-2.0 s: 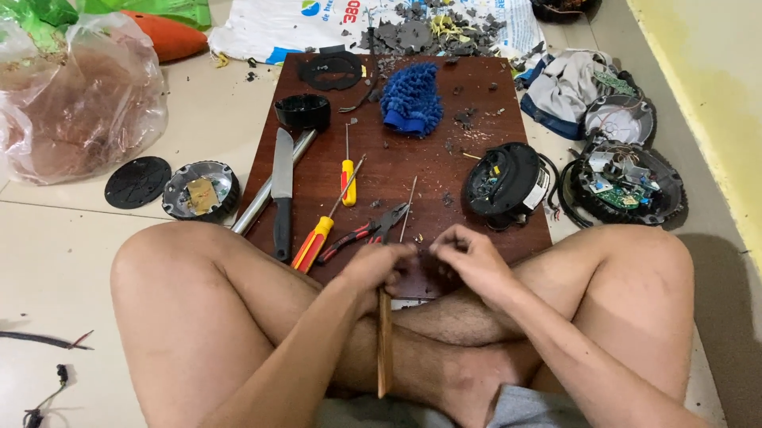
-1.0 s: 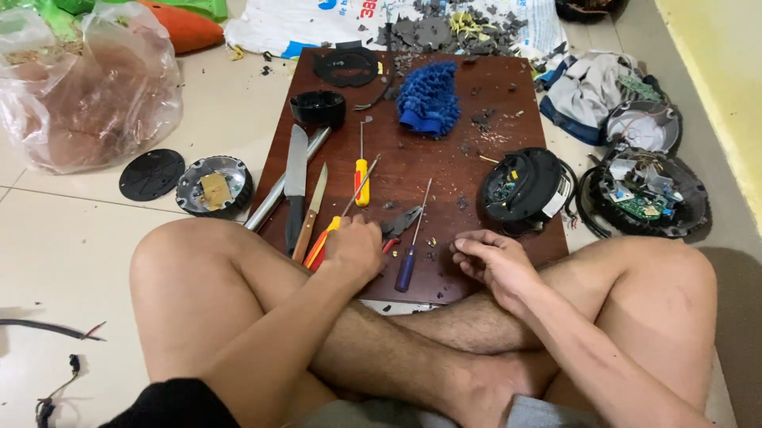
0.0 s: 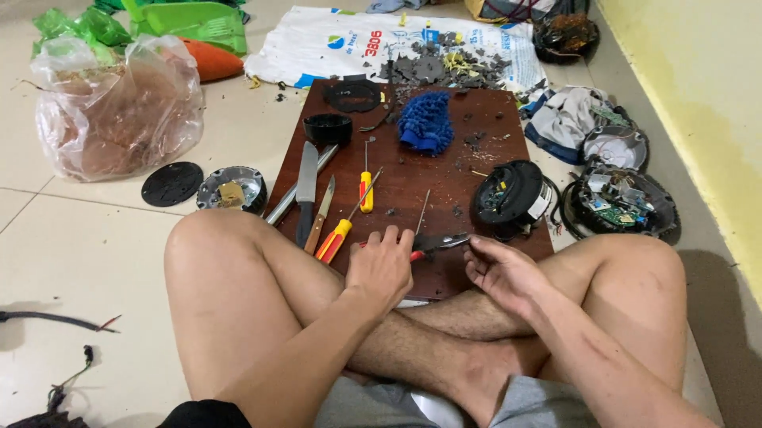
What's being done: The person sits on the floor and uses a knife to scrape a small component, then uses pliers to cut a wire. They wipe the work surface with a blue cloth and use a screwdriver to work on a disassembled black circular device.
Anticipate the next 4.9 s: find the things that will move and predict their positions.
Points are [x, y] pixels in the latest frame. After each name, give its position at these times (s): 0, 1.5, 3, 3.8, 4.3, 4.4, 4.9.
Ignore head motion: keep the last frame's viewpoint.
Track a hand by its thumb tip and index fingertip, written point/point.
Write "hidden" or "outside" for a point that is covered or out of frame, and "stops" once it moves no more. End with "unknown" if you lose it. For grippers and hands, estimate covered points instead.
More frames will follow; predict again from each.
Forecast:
red and black pliers: [419, 248] [419, 249] [445, 229] [448, 228] [423, 244] [423, 243] [387, 229]
small wired component: [468, 240] [462, 246] hidden hidden [470, 246] [468, 246] [457, 255]
left hand: [399, 264]/[401, 249] [402, 247]/[402, 244] [448, 257]/[435, 249] [436, 246]/[423, 238] [402, 248]/[407, 235] [399, 249]/[406, 232] [387, 243]/[371, 221]
right hand: [473, 241]/[472, 238] [460, 240]/[459, 250] [420, 302]/[412, 282] [468, 250]/[457, 250] [472, 244]/[465, 248] [472, 246]/[468, 244] [464, 256]/[459, 245]

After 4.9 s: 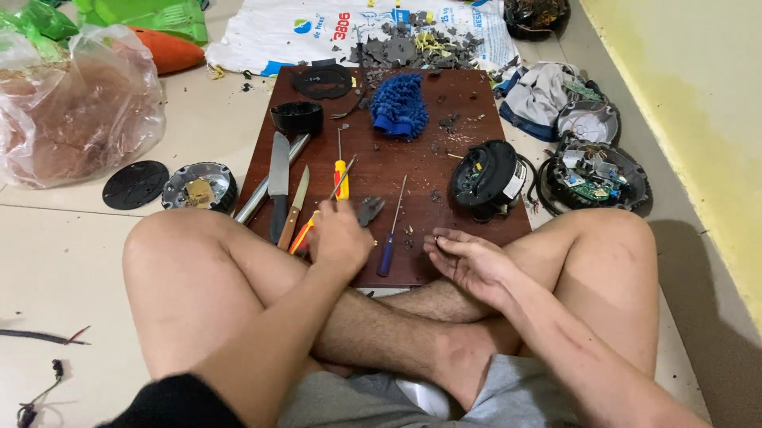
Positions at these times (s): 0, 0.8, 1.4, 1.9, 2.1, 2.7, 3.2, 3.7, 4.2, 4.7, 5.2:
red and black pliers: [361, 218] [353, 237] stops
small wired component: [433, 239] [419, 257] [420, 261] [419, 264] [420, 264] [420, 267] [419, 268] [422, 258] [421, 260] [421, 258] [434, 243]
left hand: [363, 231]/[345, 211] [417, 260]/[417, 255] [413, 262]/[416, 258] [405, 269]/[405, 268] [408, 266]/[405, 268] [411, 279]/[404, 273] [413, 281]/[402, 272] [418, 268]/[409, 265] [412, 270]/[407, 268] [411, 263]/[409, 265] [404, 245]/[404, 245]
right hand: [440, 240]/[435, 229] [420, 258]/[419, 251] [420, 258]/[418, 261] [422, 264]/[423, 275] [422, 262]/[417, 268] [427, 259]/[424, 271] [417, 263]/[420, 272] [416, 251]/[416, 258] [417, 254]/[418, 263] [418, 256]/[415, 262] [434, 241]/[431, 245]

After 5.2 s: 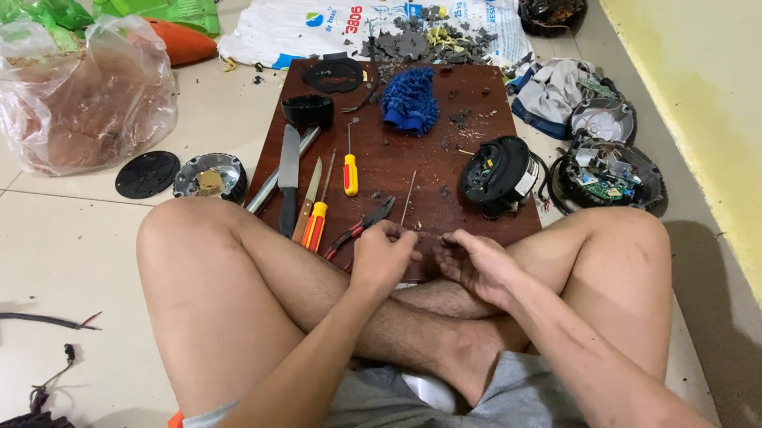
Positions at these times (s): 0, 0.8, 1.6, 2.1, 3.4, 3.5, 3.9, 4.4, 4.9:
small wooden-handled knife: [310, 200] [310, 200] [310, 200] [310, 200] [296, 167] [290, 174] [287, 177] stops
red and black pliers: [363, 225] [363, 225] [363, 225] [363, 225] [331, 214] [329, 214] [325, 218] stops
blue microfiber mitt: [410, 100] [410, 100] [410, 100] [410, 100] [410, 100] [410, 100] [428, 103] [401, 267] [380, 176]
blue-handled screwdriver: [402, 221] [402, 221] [402, 221] [402, 221] [346, 208] [344, 213] [342, 222] [356, 228] [307, 173]
small yellow screwdriver: [350, 164] [350, 164] [350, 164] [350, 164] [360, 150] [354, 145] [336, 134] [314, 114] [314, 114]
large yellow and red screwdriver: [319, 209] [319, 209] [319, 209] [319, 209] [303, 187] [298, 188] [297, 192] stops
large black-handled knife: [288, 181] [288, 181] [288, 181] [288, 181] [288, 167] [285, 166] [267, 165] [277, 179] [277, 179]
left hand: [413, 240]/[413, 240] [375, 216]/[379, 215] [346, 203]/[343, 200] [376, 263]/[379, 250] [349, 161]/[350, 161] [345, 165]/[338, 161] [320, 165]/[301, 166] [347, 218]/[342, 198] [305, 177]/[299, 179]
right hand: [443, 237]/[439, 242] [456, 229]/[453, 238] [441, 239]/[443, 238] [413, 257]/[410, 255] [410, 145]/[412, 137] [397, 146]/[399, 132] [451, 83]/[459, 81] [415, 278]/[408, 231] [395, 192]/[403, 163]

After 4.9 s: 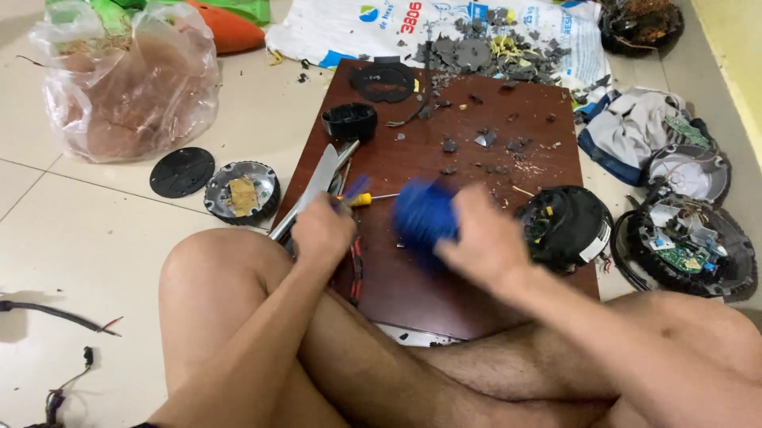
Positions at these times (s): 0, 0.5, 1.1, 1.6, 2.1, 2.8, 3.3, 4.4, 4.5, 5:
blue microfiber mitt: [426, 221] [466, 158] [497, 93] [671, 167] [716, 228] [706, 241] stops
blue-handled screwdriver: [345, 200] [347, 202] [362, 200] [359, 222] [353, 217] [410, 265] [457, 310] [459, 317] [476, 314] [470, 325]
black circular device with white label: [564, 228] [564, 228] [564, 228] [564, 228] [564, 228] [555, 234] [519, 272] stops
left hand: [343, 210]/[336, 208] [347, 212]/[335, 208] [360, 210]/[349, 205] [377, 247]/[373, 239] [368, 242]/[369, 222] [409, 282]/[410, 273] [443, 325]/[447, 323] [441, 332]/[446, 326] [458, 332]/[461, 327] [448, 359]/[450, 351]
right hand: [441, 246]/[455, 211] [480, 176]/[494, 136] [507, 128]/[534, 76] [676, 180]/[713, 165] [653, 227]/[665, 227] [564, 232]/[589, 199] [515, 250]/[525, 228] [515, 260]/[521, 236] stops

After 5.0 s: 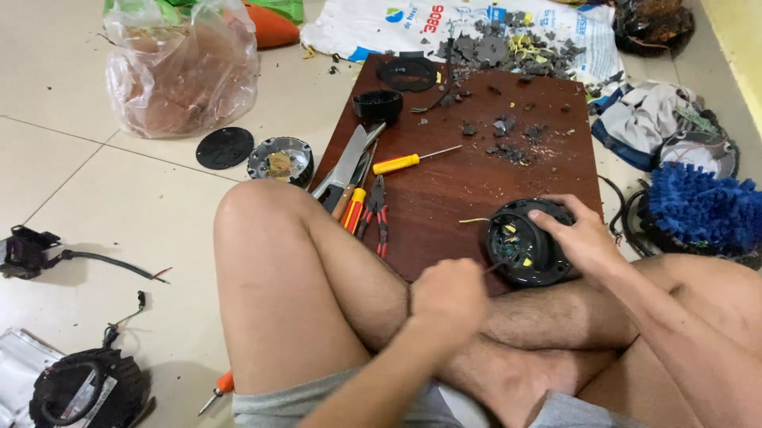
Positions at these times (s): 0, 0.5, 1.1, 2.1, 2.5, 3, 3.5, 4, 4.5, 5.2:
blue-handled screwdriver: [488, 271] [471, 270] [501, 270] [461, 256] [461, 256] hidden hidden hidden hidden hidden
left hand: [469, 292]/[470, 289] [465, 276]/[471, 270] [488, 300]/[492, 285] [450, 263]/[462, 265] [453, 263]/[455, 255] [478, 242]/[471, 240] [489, 258]/[476, 248] [479, 254]/[481, 256] [524, 276]/[521, 275] [537, 275]/[538, 275]
right hand: [530, 212]/[541, 197] [518, 219]/[528, 201] [536, 218]/[556, 204] [505, 204]/[506, 204] [506, 205]/[507, 203] [508, 207]/[508, 203] [512, 207]/[514, 203] [510, 206]/[508, 203] [506, 206]/[509, 201] [518, 206]/[517, 199]

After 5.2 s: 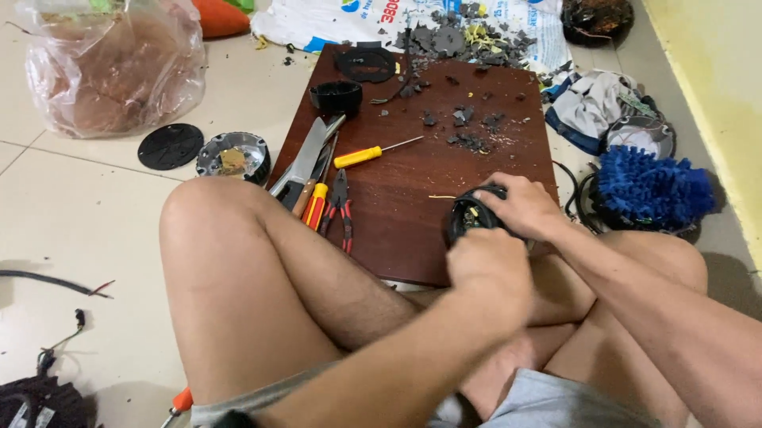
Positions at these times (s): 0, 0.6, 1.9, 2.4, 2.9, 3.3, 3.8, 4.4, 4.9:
red and black pliers: [338, 206] [338, 206] [338, 206] [338, 206] [338, 206] [338, 206] [343, 196] [424, 221] [464, 226]
blue-handled screwdriver: hidden [441, 240] [501, 240] [404, 214] [376, 180] [383, 183] stops
black circular device with white label: [482, 220] [492, 232] [496, 226] [501, 224] [501, 217] [500, 215] [500, 217] [500, 221] [504, 223]
left hand: [500, 259]/[501, 259] [436, 254]/[441, 243] [528, 261]/[510, 252] [401, 245]/[401, 225] [373, 199]/[376, 190] [358, 209]/[345, 212] [352, 213]/[341, 209] [430, 240]/[427, 252] [466, 231]/[450, 240]
right hand: [480, 192]/[478, 186] [481, 193]/[479, 186] [503, 187]/[507, 183] [504, 182]/[508, 181] [511, 174]/[515, 175] [510, 173]/[513, 175] [511, 175]/[516, 176] [508, 178]/[508, 176] [509, 181]/[504, 179]

